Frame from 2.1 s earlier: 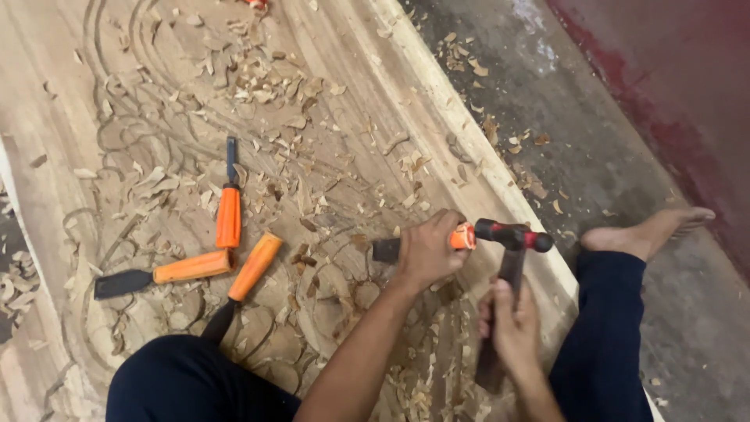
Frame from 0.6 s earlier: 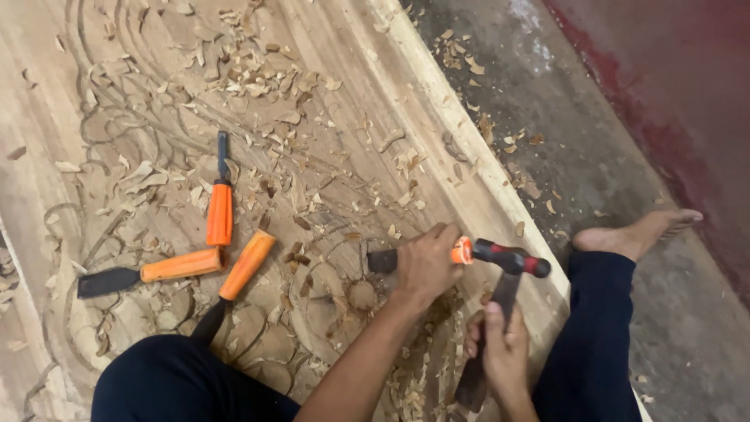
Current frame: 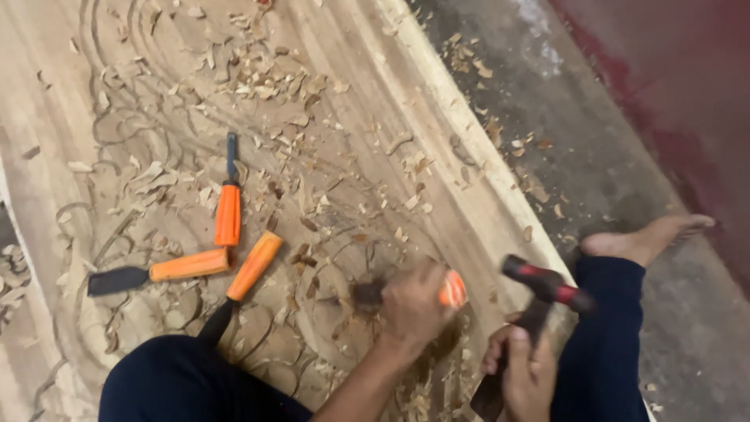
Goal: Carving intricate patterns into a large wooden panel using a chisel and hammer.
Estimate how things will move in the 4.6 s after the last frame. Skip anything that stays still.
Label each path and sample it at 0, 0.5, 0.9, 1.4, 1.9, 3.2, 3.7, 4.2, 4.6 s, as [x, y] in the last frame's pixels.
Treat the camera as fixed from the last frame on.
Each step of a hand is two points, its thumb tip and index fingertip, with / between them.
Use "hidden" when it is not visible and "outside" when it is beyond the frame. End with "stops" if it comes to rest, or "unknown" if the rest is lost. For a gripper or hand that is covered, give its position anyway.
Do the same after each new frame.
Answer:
orange-handled flat chisel: [445, 291] [463, 294] [453, 282] [446, 320] [289, 247] [312, 252] [287, 254] [311, 238] [306, 224]
red and black ball-peen hammer: [533, 319] [569, 330] [536, 328] [539, 342] [459, 326] [495, 311] [276, 255] [277, 260] [398, 255]
left hand: [465, 291]/[445, 279] [471, 297]/[467, 279] [461, 286]/[455, 265] [448, 310]/[444, 290] [336, 242]/[307, 223] [327, 239]/[317, 241] [323, 243]/[316, 238] [350, 240]/[338, 242] [294, 198]/[297, 211]
right hand: [519, 329]/[510, 318] [559, 340]/[545, 325] [523, 337]/[517, 327] [521, 346]/[512, 336] [441, 334]/[457, 329] [459, 327]/[474, 301] [316, 247]/[300, 235] [327, 269]/[304, 241] [407, 279]/[397, 249]

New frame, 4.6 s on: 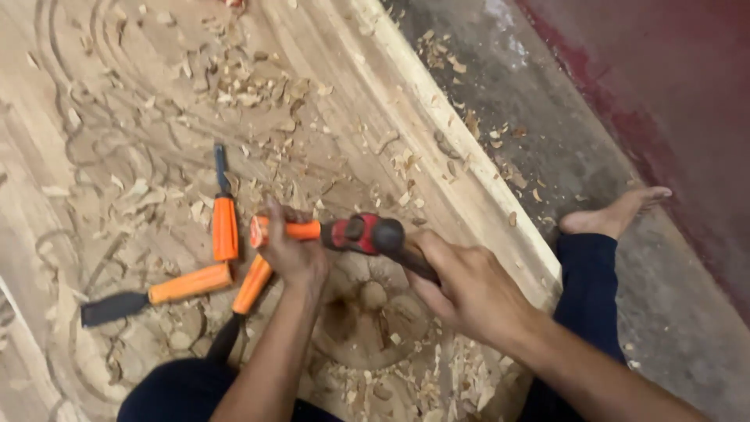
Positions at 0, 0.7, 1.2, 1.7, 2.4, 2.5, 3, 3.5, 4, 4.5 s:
orange-handled flat chisel: [299, 231] [298, 282] [309, 267] [301, 261] [313, 271] [315, 272] [319, 271] [344, 274] [340, 261] [318, 241]
red and black ball-peen hammer: [404, 253] [385, 271] [325, 305] [403, 269] [372, 281] [354, 279] [403, 308] [383, 292] [434, 299] [470, 354]
left hand: [283, 205]/[287, 218] [326, 258]/[320, 252] [332, 259]/[326, 256] [325, 256]/[319, 252] [338, 265]/[322, 250] [347, 272]/[330, 262] [348, 264]/[338, 267] [367, 265]/[358, 272] [343, 242]/[331, 250] [353, 220]/[332, 221]
right hand: [415, 275]/[404, 248] [385, 290]/[378, 268] [360, 296]/[352, 279] [417, 298]/[406, 270] [393, 293]/[385, 283] [395, 279]/[375, 271] [410, 310]/[410, 277] [426, 298]/[401, 277] [441, 327]/[431, 289] [446, 374]/[455, 361]

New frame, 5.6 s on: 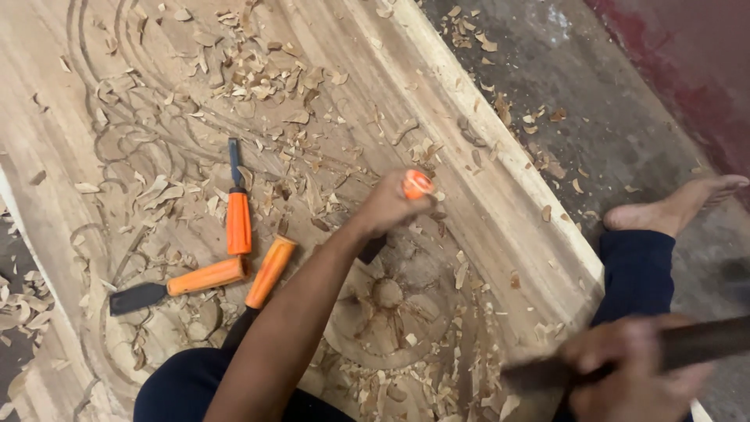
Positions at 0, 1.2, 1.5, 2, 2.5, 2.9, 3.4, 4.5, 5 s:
orange-handled flat chisel: [412, 190] [394, 210] [432, 224] [421, 207] [421, 223] [374, 220] [420, 238] [354, 315] [353, 319]
red and black ball-peen hammer: [680, 349] [504, 307] [526, 305] [535, 241] [478, 246] [527, 310] [613, 302] [473, 353] [464, 370]
left hand: [436, 206]/[428, 197] [416, 220]/[411, 214] [443, 233]/[439, 222] [435, 220]/[430, 212] [433, 241]/[432, 225] [405, 227]/[392, 229] [434, 250]/[428, 241] [339, 398]/[359, 392] [334, 377]/[351, 366]
right hand: [609, 322]/[625, 316] [477, 322]/[487, 314] [496, 319]/[506, 306] [520, 249]/[543, 231] [499, 254]/[507, 248] [494, 323]/[507, 310] [545, 293]/[569, 284] [456, 392]/[453, 373] unknown

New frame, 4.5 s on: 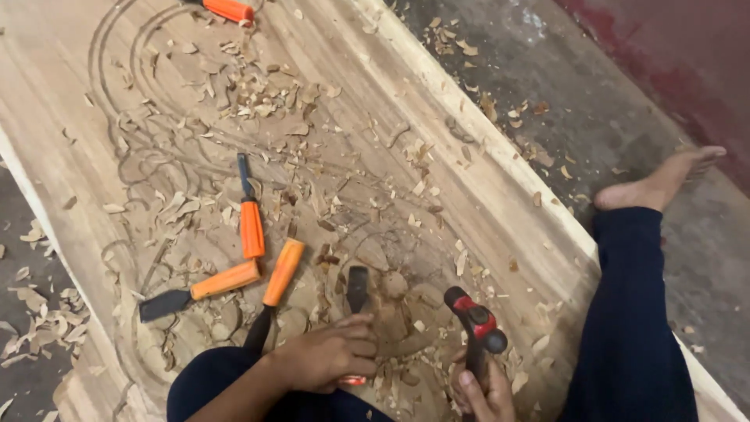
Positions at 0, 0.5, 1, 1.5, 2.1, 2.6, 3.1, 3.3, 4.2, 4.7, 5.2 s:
orange-handled flat chisel: [356, 305] [353, 307] [337, 340] [334, 341] [333, 317] [340, 353] [348, 356] [347, 361] [330, 330] [352, 354] [362, 354]
red and black ball-peen hammer: [477, 340] [464, 351] [444, 369] [311, 398] [361, 382] [402, 387] [444, 391] [340, 407] [360, 409] [407, 400] [459, 390]
left hand: [346, 384]/[364, 375] [339, 362]/[354, 349] [335, 356]/[346, 340] [339, 350]/[343, 339] [345, 327]/[345, 314] [351, 366]/[357, 350] [356, 371]/[362, 354] [356, 374]/[359, 354] [349, 332]/[347, 320] [361, 367]/[361, 351] [372, 366]/[364, 348]

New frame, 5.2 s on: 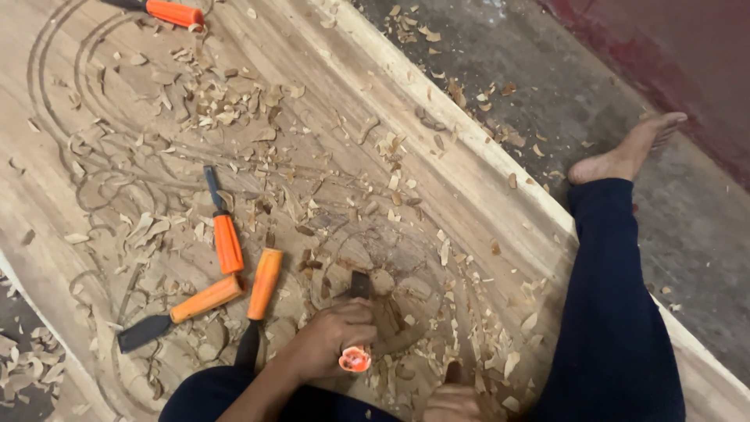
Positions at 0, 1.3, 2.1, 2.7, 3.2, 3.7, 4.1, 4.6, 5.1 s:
orange-handled flat chisel: [355, 353] [298, 234] [318, 223] [321, 229] [319, 235] [336, 226] [339, 228] [316, 234] [363, 223]
red and black ball-peen hammer: [454, 375] [460, 335] [354, 131] [349, 193] [418, 230] [501, 125] [440, 140] [431, 231] [486, 172]
left hand: [366, 364]/[357, 347] [319, 213]/[309, 223] [338, 212]/[330, 212] [344, 222]/[335, 228] [345, 219]/[336, 236] [362, 222]/[357, 222] [360, 226]/[353, 228] [343, 223]/[335, 230] [387, 222]/[379, 228]
right hand: [418, 415]/[418, 382] [444, 366]/[448, 360] [373, 167]/[368, 162] [380, 212]/[351, 192] [414, 246]/[418, 237] [439, 157]/[452, 155] [415, 170]/[420, 166] [430, 251]/[430, 240] [445, 196]/[457, 192]

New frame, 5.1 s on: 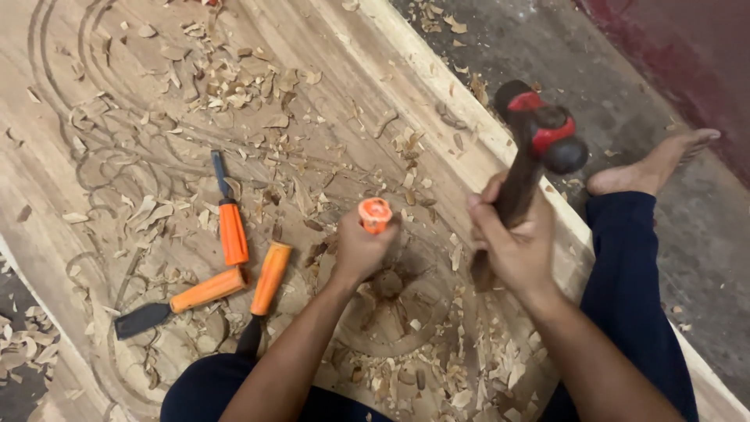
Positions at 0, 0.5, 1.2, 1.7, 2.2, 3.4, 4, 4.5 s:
orange-handled flat chisel: [375, 219] [375, 223] [341, 244] [368, 252] [400, 265] [362, 253] [386, 265] [391, 269]
red and black ball-peen hammer: [521, 182] [449, 189] [474, 280] [493, 323] [510, 330] [484, 325] [687, 392] [486, 318]
left hand: [401, 220]/[392, 225] [392, 224]/[387, 217] [379, 254]/[368, 255] [400, 255]/[380, 260] [416, 272]/[408, 271] [391, 253]/[373, 260] [407, 273]/[399, 268] [398, 275]/[393, 268]
right hand: [473, 203]/[486, 199] [433, 219]/[435, 184] [466, 298]/[469, 277] [470, 347]/[480, 337] [482, 351]/[495, 329] [467, 339]/[472, 333] [603, 337]/[631, 341] [465, 328]/[471, 318]

